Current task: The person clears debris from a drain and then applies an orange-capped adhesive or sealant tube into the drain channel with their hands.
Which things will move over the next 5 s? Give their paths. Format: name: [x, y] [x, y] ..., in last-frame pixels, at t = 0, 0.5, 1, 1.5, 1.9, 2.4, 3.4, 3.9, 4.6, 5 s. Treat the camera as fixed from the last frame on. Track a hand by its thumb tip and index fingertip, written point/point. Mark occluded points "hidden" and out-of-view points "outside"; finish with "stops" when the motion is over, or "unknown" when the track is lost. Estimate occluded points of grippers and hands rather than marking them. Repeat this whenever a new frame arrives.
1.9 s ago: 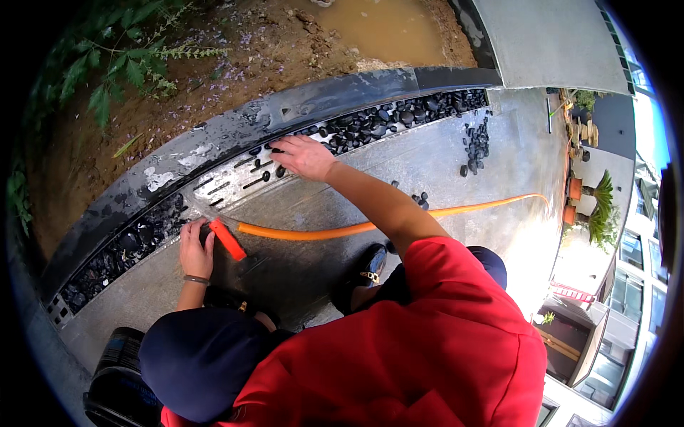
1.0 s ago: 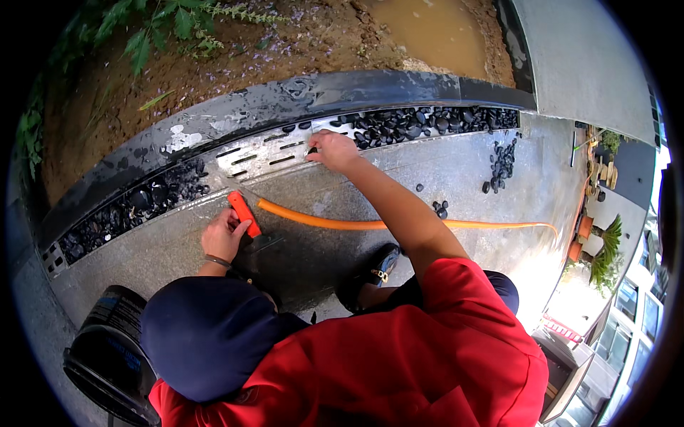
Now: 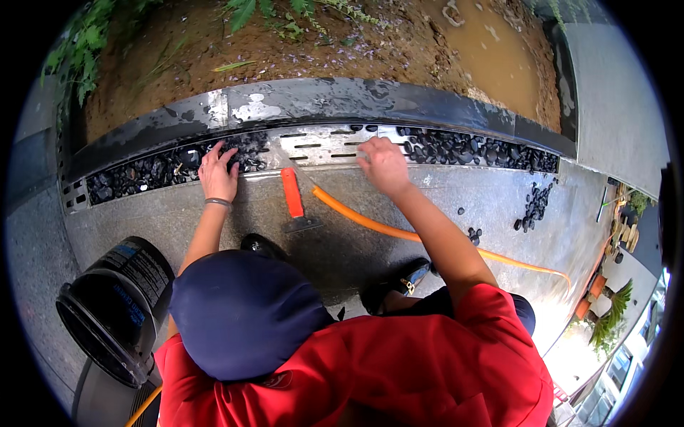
large black pebble: hidden [205, 159] [275, 159] [312, 139] [372, 137] hidden hidden hidden hidden hidden
left hand: [238, 166]/[236, 150] [212, 159]/[200, 146] [278, 163]/[280, 147] [285, 145]/[293, 136] [270, 166]/[273, 149] [268, 160]/[273, 147] [263, 153]/[268, 144] [311, 151]/[310, 145] [238, 175]/[239, 168] [262, 207]/[261, 196]
right hand: [359, 162]/[362, 153] [337, 204]/[350, 196] [311, 177]/[317, 166] [302, 148]/[312, 137] [363, 147]/[383, 145] [298, 152]/[298, 135] [299, 150]/[294, 141] [354, 140]/[355, 138] [329, 147]/[328, 143] [280, 204]/[284, 197]

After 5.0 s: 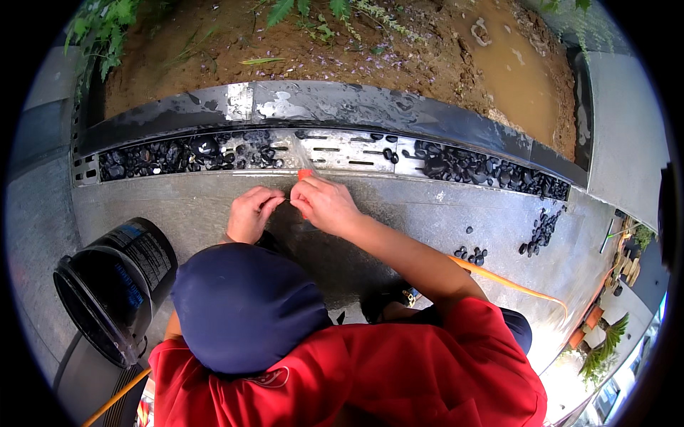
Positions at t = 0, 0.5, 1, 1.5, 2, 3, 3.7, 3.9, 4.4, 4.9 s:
small black pebble: hidden hidden hidden hidden hidden hidden [314, 137] [312, 127] [305, 139] [296, 154]
left hand: [277, 202]/[277, 192] [73, 341]/[68, 331] [108, 334]/[99, 330] [129, 330]/[120, 329] [140, 340]/[131, 340] [127, 348]/[115, 351] [215, 284]/[204, 271] [217, 281]/[207, 269] [220, 282]/[211, 270] unknown
right hand: [295, 201]/[300, 196] [289, 149]/[289, 146] [282, 149]/[287, 138] [290, 148]/[296, 138] [292, 140]/[293, 138] [273, 163]/[267, 157] [305, 145]/[304, 143] [307, 141]/[309, 143] [304, 133]/[304, 141] [301, 144]/[289, 149]

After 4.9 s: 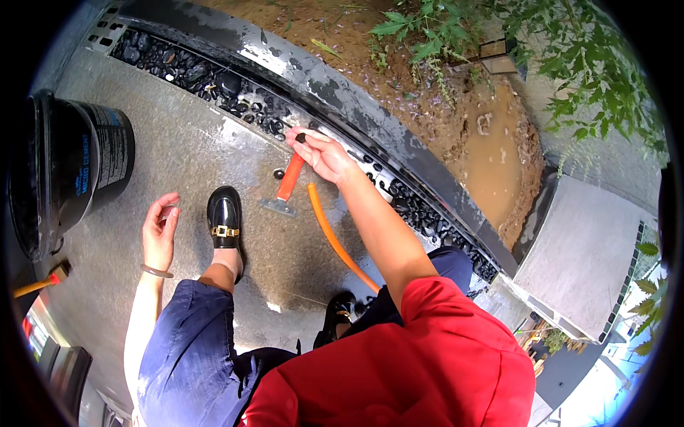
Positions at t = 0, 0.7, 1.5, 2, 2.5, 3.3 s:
right hand: [310, 131]/[296, 130] [278, 176]/[281, 168] [254, 155]/[246, 154] [283, 164]/[283, 170] [245, 118]/[252, 118] [111, 103]/[118, 79]

